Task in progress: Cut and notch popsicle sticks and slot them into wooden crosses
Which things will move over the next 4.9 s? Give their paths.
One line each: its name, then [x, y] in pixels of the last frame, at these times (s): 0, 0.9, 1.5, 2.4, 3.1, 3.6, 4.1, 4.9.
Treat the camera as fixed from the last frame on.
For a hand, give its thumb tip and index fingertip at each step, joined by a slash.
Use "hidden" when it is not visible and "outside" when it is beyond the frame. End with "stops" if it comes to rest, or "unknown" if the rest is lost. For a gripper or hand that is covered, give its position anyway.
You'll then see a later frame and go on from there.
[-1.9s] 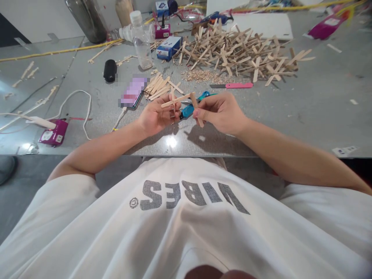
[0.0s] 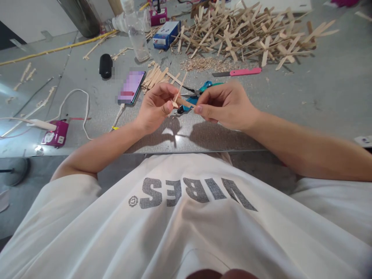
two-stick wooden cross: [178, 92] [186, 116] [186, 120] [186, 120] [185, 118] [185, 121] [187, 118] [189, 113]
notched popsicle stick: [187, 103] [180, 113] [180, 118] [185, 116] [185, 116] [185, 117] [187, 114] [191, 109]
left hand: [181, 94]/[171, 96] [191, 118]/[181, 107] [190, 121]/[180, 111] [191, 123]/[183, 131] [190, 124]/[185, 129] [190, 128]/[183, 131] [191, 116]/[183, 127] [182, 117]/[189, 108]
right hand: [186, 113]/[198, 113] [181, 122]/[192, 121] [185, 128]/[191, 125] [195, 123]/[190, 124] [195, 122]/[187, 122] [196, 123]/[189, 124] [202, 119]/[199, 114] [204, 117]/[199, 118]

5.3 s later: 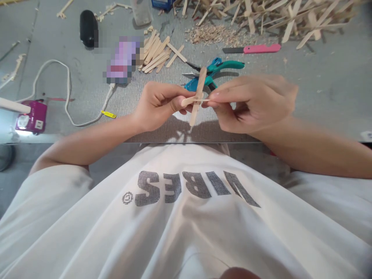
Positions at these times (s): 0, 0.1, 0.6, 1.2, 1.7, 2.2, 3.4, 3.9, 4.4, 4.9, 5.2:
two-stick wooden cross: [196, 99] [196, 97] [194, 102] [196, 104] [195, 104] [197, 106] [198, 106] [192, 84] [192, 75] [157, 61] hidden
notched popsicle stick: [198, 97] [200, 94] [198, 97] [197, 101] [197, 100] [197, 103] [195, 106] [189, 83] stops
left hand: [190, 101]/[198, 98] [194, 99]/[196, 96] [193, 98]/[191, 102] [191, 113]/[196, 104] [190, 114]/[187, 110] [190, 116]/[191, 111] [192, 109]/[185, 106] [181, 91]/[180, 89] [183, 83]/[179, 83] [161, 66]/[155, 61] [183, 86]/[181, 83]
right hand: [212, 101]/[204, 105] [208, 103]/[202, 105] [204, 106]/[196, 107] [205, 100]/[209, 102] [188, 101]/[206, 106] [194, 104]/[205, 106] [193, 103]/[206, 105] [221, 60]/[197, 103] [183, 103]/[197, 109] [186, 100]/[205, 105] [194, 90]/[205, 97]

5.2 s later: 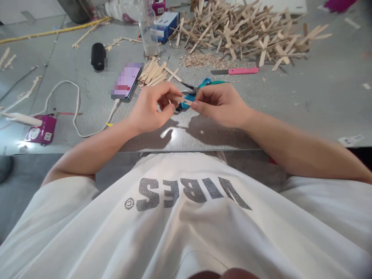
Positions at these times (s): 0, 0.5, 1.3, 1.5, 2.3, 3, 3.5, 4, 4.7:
notched popsicle stick: [186, 102] [181, 86] [175, 75] [176, 79] [182, 94] [181, 96] [186, 117] [185, 116] [186, 112]
teal-handled pliers: [205, 87] [205, 89] [232, 97] [238, 91] stops
blue utility knife: [191, 99] [191, 99] [191, 99] [193, 101] [197, 103] [198, 105] [200, 116] [198, 117] [200, 113]
left hand: [180, 103]/[178, 100] [177, 96]/[172, 101] [178, 83]/[166, 97] [177, 86]/[169, 98] [187, 97]/[174, 109] [188, 103]/[176, 118] [194, 126]/[180, 138] stops
right hand: [188, 106]/[199, 111] [199, 105]/[199, 86] [205, 98]/[202, 75] [190, 109]/[188, 100] [195, 110]/[192, 104] [195, 112]/[196, 109] [186, 126]/[199, 119] [190, 127]/[196, 121] [195, 122]/[204, 116]

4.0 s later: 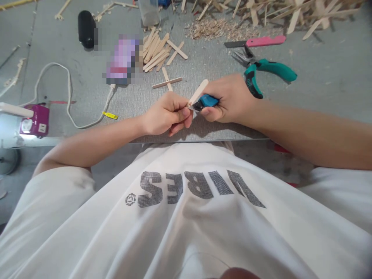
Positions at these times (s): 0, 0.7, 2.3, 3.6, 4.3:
notched popsicle stick: [192, 101] [194, 95] [195, 93] [192, 96] [195, 99]
blue utility knife: [210, 101] [215, 95] [216, 93] [209, 97] [213, 97]
left hand: [204, 116]/[185, 127] [204, 113]/[187, 126] [206, 101]/[198, 120] [208, 104]/[189, 123] [208, 110]/[192, 126]
right hand: [196, 113]/[203, 107] [203, 107]/[213, 101] [205, 103]/[204, 103] [196, 105]/[210, 105] [206, 107]/[219, 100]

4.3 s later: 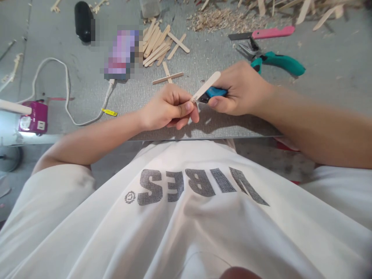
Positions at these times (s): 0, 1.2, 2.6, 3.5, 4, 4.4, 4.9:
two-stick wooden cross: [168, 78] [168, 78] [168, 78] [168, 78] [169, 78] [169, 78] [174, 45]
notched popsicle stick: [197, 95] [195, 92] [196, 93] [186, 68] [191, 80] [197, 58] [197, 54]
blue utility knife: [217, 92] [217, 90] [217, 91] [218, 68] [211, 67] stops
left hand: [211, 107]/[194, 123] [211, 100]/[193, 121] [213, 100]/[192, 120] [188, 75]/[183, 82] [186, 80]/[178, 86] [164, 74]/[166, 71] [177, 47]/[168, 56]
right hand: [208, 103]/[221, 96] [205, 101]/[220, 95] [197, 100]/[222, 94] [197, 78]/[219, 69] [192, 85]/[191, 74] [200, 67]/[209, 71] [200, 61]/[207, 75]

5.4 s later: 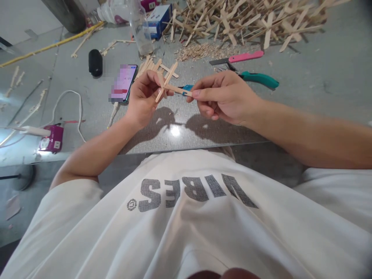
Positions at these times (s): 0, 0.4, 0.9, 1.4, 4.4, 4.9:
two-stick wooden cross: [166, 82] [169, 89] [174, 107] [179, 120] [183, 115] [184, 102]
notched popsicle stick: [181, 91] [181, 94] [176, 104] [175, 115] [186, 109] [183, 98]
left hand: [164, 87]/[162, 87] [174, 95]/[170, 92] [179, 112]/[177, 95] [180, 120]/[173, 116] [190, 126]/[189, 120] [188, 105]/[186, 110]
right hand: [186, 97]/[189, 102] [182, 98]/[189, 104] [177, 108]/[188, 112] [180, 128]/[183, 126] unknown

